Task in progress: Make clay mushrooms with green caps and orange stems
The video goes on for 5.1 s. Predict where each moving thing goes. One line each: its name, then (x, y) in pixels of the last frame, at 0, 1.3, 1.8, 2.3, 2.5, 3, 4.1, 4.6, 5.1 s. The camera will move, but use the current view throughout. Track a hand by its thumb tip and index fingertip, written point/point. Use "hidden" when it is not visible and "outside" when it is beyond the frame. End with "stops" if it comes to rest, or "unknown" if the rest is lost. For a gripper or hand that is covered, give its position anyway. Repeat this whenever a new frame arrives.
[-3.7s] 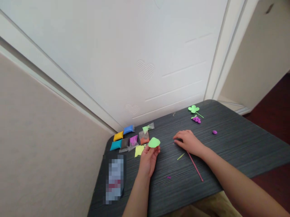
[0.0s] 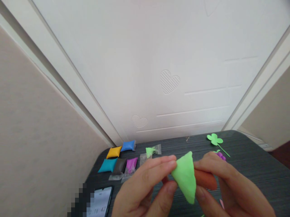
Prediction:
clay mushroom with green cap and orange stem: (190, 178) (187, 182) (204, 191) outside outside outside outside outside outside
left hand: (173, 182)/(175, 165) (174, 181)/(174, 171) (175, 204)/(175, 182) unknown
right hand: (192, 190)/(190, 170) (192, 191)/(182, 179) (200, 198)/(188, 170) outside/(186, 207) outside/(185, 208) outside/(186, 216) outside/(185, 215) outside/(192, 213) unknown

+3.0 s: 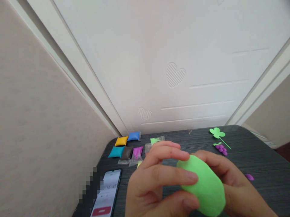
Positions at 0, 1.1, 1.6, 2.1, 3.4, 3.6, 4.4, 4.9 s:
clay mushroom with green cap and orange stem: (204, 185) (202, 180) (202, 179) (202, 177) (196, 152) (185, 151) (195, 161) (204, 171)
left hand: (202, 208)/(198, 182) (197, 194)/(195, 182) (191, 187)/(190, 183) (185, 180)/(190, 177) (182, 160)/(182, 145) (173, 153)/(176, 143) (180, 162)/(186, 156) (189, 173)/(192, 164)
right hand: (196, 186)/(190, 176) (205, 179)/(191, 170) (204, 178)/(196, 167) unknown

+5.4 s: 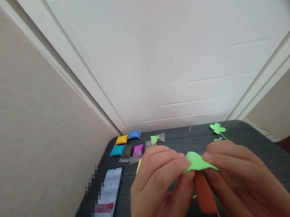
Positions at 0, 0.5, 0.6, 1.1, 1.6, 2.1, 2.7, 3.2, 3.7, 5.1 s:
clay mushroom with green cap and orange stem: (200, 171) (199, 173) (199, 172) (194, 170) (192, 164) (195, 167) (198, 170) (197, 168) (196, 166) (198, 170)
left hand: (187, 168)/(191, 166) (189, 171)/(193, 168) (191, 172)/(195, 169) (185, 168)/(189, 164) (184, 164)/(191, 160) (184, 167)/(191, 162) (189, 168)/(195, 163) (189, 168)/(195, 161) (189, 169)/(196, 166) (188, 170)/(192, 162)
right hand: (208, 169)/(206, 161) (204, 172)/(204, 161) (205, 172)/(203, 161) (199, 169)/(197, 158) (201, 166)/(199, 159) (204, 170)/(201, 162) (205, 180)/(201, 165) (207, 179)/(200, 167) (208, 174)/(200, 169) (206, 171)/(206, 165)

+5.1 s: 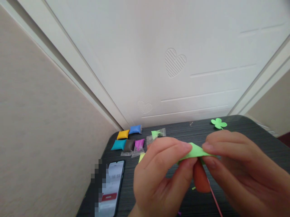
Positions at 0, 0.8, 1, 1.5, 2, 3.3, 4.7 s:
clay mushroom with green cap and orange stem: (198, 159) (195, 153) (195, 151) (195, 153) (195, 153) (184, 139) (191, 144)
left hand: (188, 160)/(192, 151) (185, 157)/(193, 149) (185, 158)/(188, 151) (182, 156)/(184, 153) (181, 158)/(184, 152) (174, 141)/(175, 133) (172, 135)/(178, 130)
right hand: (206, 161)/(207, 154) (201, 168)/(200, 156) (202, 163)/(204, 149) (203, 163)/(205, 151) (202, 159)/(203, 147) (193, 141)/(190, 135) (199, 158)/(197, 141)

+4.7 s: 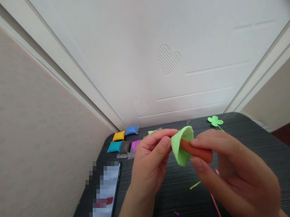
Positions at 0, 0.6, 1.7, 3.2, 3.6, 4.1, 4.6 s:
clay mushroom with green cap and orange stem: (187, 147) (189, 147) (190, 137) (176, 173) (179, 170) (177, 163) (178, 165)
left hand: (166, 138)/(173, 132) (171, 141)/(175, 132) (174, 136)/(177, 126) (177, 173)/(174, 161) (181, 173)/(179, 160) (177, 167)/(176, 157) (178, 167)/(177, 157)
right hand: (196, 162)/(193, 146) (196, 161)/(193, 146) (192, 147)/(188, 134) (209, 156)/(203, 147) (202, 168)/(197, 165) (196, 156)/(191, 154) (191, 160)/(187, 158)

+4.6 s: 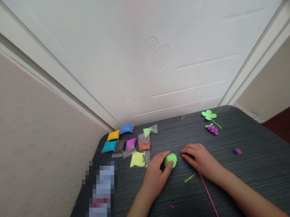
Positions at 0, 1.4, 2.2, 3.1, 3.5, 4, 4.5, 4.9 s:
tiny pale yellow clay bit: (180, 155) (180, 155) (181, 157) (179, 169) stops
left hand: (170, 163)/(170, 153) (168, 160)/(169, 153) (172, 169)/(172, 160) (175, 174)/(176, 168) (175, 173)/(176, 170) (175, 175)/(176, 172) (176, 173)/(175, 168) (176, 175)/(176, 167)
right hand: (184, 155)/(180, 154) (183, 157)/(180, 158) (182, 160)/(180, 160) (178, 170)/(176, 173) (177, 171)/(176, 173) (177, 172)/(177, 173) (178, 171)/(177, 172) (178, 170)/(178, 175)

